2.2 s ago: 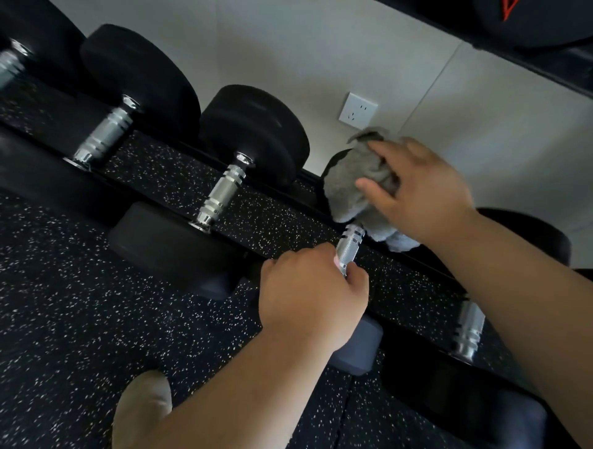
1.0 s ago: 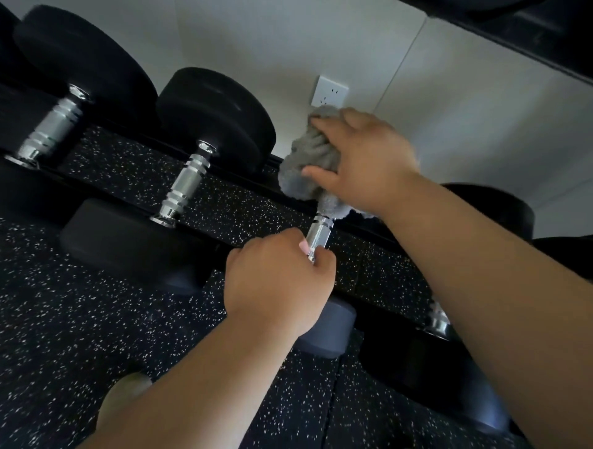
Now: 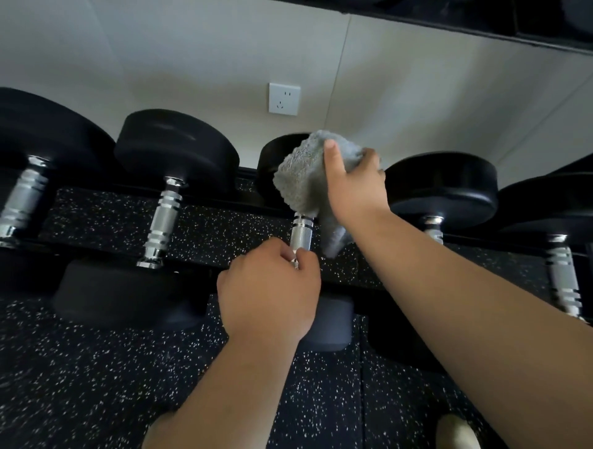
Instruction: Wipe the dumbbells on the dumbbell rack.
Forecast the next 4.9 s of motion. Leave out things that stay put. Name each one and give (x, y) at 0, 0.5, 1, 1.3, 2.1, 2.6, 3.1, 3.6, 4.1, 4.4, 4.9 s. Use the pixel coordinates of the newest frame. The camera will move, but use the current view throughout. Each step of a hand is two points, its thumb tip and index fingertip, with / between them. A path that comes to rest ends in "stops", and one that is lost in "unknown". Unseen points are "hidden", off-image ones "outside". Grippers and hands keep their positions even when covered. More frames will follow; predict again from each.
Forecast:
gray cleaning cloth: (317, 181) (330, 167) (275, 179) (297, 154) (313, 227) (302, 229) (298, 227) (299, 230) (347, 291) (275, 292) (303, 293)
left hand: (300, 251)/(295, 268) (296, 250)/(290, 272) (300, 248)/(295, 260) (296, 249)/(294, 264) (288, 274)/(281, 272) (288, 273)/(284, 266) (284, 271)/(287, 273) (282, 273)/(289, 273) (283, 273)/(283, 262) (231, 243)/(268, 258) (264, 253)/(279, 279)
right hand: (327, 142)/(357, 151) (310, 164)/(328, 126) (234, 163)/(259, 150) (293, 191)/(295, 130) (309, 242)/(325, 240) (279, 222)/(300, 236) (274, 213)/(293, 223) (278, 202)/(302, 218) (340, 308)/(325, 308) (248, 318)/(256, 275) (292, 299)/(302, 280)

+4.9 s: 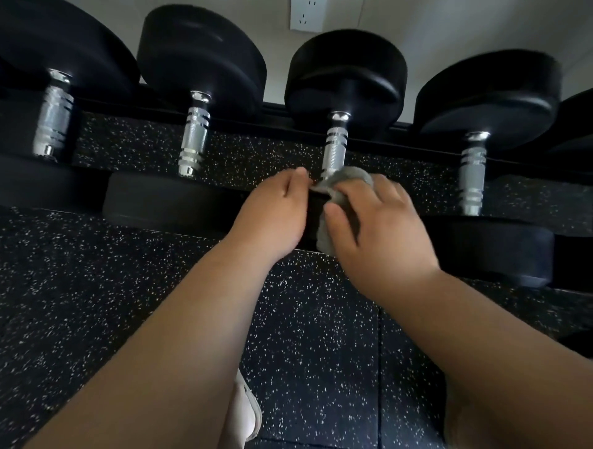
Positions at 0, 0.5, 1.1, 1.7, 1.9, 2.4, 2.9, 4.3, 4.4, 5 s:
gray cleaning cloth: (341, 202) (385, 220) (377, 215) (323, 216) (287, 194) (291, 214) (287, 216) (198, 191) (203, 190) (170, 193)
left hand: (301, 163)/(314, 193) (299, 167)/(300, 189) (295, 172)/(299, 191) (188, 140)/(194, 143) (180, 160)/(177, 160) (181, 161)/(180, 162) (178, 160)/(179, 165) (130, 155)/(156, 160) (134, 157)/(157, 161) (140, 158)/(155, 155)
right hand: (332, 205)/(338, 191) (394, 223)/(378, 208) (363, 227)/(375, 193) (302, 253)/(313, 194) (248, 237)/(260, 185) (288, 213)/(283, 192) (273, 221)/(303, 198) (203, 177)/(208, 165) (210, 175)/(211, 181) (167, 178)/(173, 159)

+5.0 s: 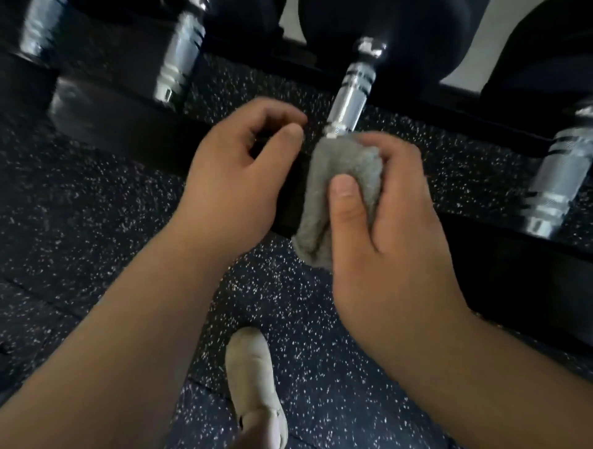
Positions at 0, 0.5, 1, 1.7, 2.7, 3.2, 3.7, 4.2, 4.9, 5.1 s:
gray cleaning cloth: (334, 194) (279, 143) (327, 181) (306, 166) (278, 160) (353, 167) (324, 170) (300, 188) (249, 171) (359, 124)
left hand: (291, 130)/(306, 126) (189, 127)/(191, 122) (211, 115)/(182, 116) (210, 118)/(189, 113) (206, 126)/(185, 121) (210, 123)/(193, 118) (211, 131)/(203, 118) (214, 129)/(206, 118) (203, 109)/(199, 117) (208, 118)/(203, 119)
right hand: (342, 175)/(346, 142) (261, 140)/(295, 125) (333, 165)/(376, 176) (308, 156)/(345, 160) (271, 202)/(297, 162) (339, 161)/(385, 152) (317, 162)/(331, 134) (301, 172)/(329, 157) (262, 107)/(284, 138) (376, 4)/(399, 59)

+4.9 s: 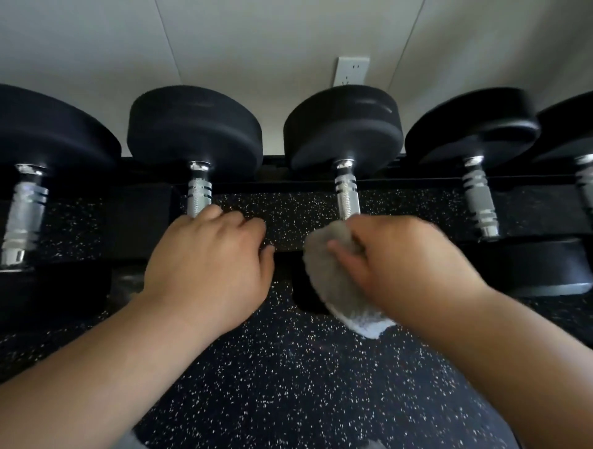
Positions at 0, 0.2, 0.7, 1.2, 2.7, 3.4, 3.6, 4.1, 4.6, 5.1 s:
gray cleaning cloth: (341, 278) (377, 215) (370, 203) (350, 192) (348, 193) (403, 141) (390, 132) (327, 109) (339, 103) (363, 116)
left hand: (267, 248)/(248, 254) (278, 253)/(249, 254) (278, 255)/(245, 255) (275, 258)/(241, 259) (276, 253)/(247, 253) (278, 237)/(266, 241) (250, 213)/(234, 217) (238, 207)/(224, 225) (232, 203)/(220, 225) (232, 204)/(221, 226)
right hand: (333, 231)/(356, 245) (369, 151)/(380, 171) (341, 172)/(356, 192) (326, 203)/(355, 208) (325, 185)/(354, 177) (381, 122)/(410, 118) (375, 126)/(411, 105) (283, 119)/(296, 107) (334, 107)/(337, 88) (359, 103)/(365, 81)

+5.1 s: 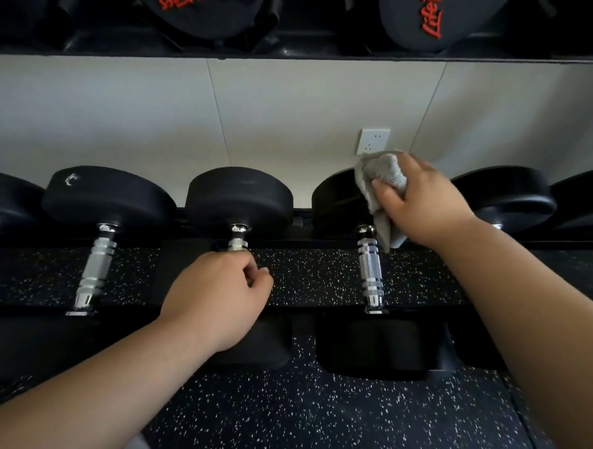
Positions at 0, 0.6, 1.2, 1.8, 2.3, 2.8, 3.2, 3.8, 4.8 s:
gray cleaning cloth: (382, 190) (374, 197) (407, 208) (409, 217) (397, 200) (307, 195) (239, 189) (246, 204) (206, 217)
left hand: (265, 264)/(254, 283) (266, 265)/(256, 287) (267, 268)/(258, 287) (268, 267)/(258, 285) (266, 271)/(258, 286) (270, 263)/(259, 275) (244, 263)/(239, 275) (134, 282)/(125, 277) (136, 279)/(123, 284)
right hand: (377, 180)/(383, 161) (368, 209)/(380, 167) (412, 183)/(411, 198) (417, 179)/(400, 205) (406, 166)/(398, 176) (282, 161)/(292, 167) (218, 183)/(222, 160) (222, 166)/(241, 167) (174, 182)/(196, 183)

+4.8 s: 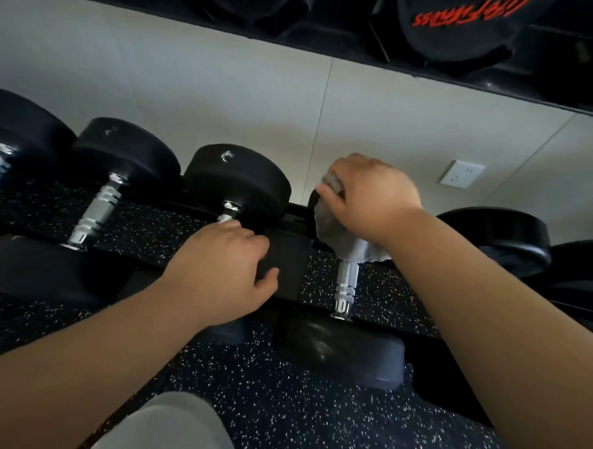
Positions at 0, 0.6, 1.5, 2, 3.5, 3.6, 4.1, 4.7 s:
gray cleaning cloth: (341, 222) (370, 220) (337, 212) (375, 217) (352, 266) (343, 258) (334, 263) (335, 282)
right hand: (323, 182)/(338, 187) (360, 217)/(381, 178) (310, 216)/(319, 187) (353, 229)/(387, 179) (357, 249)/(359, 218) (334, 261)/(344, 256) (326, 242)/(334, 242) (321, 272)/(329, 280)

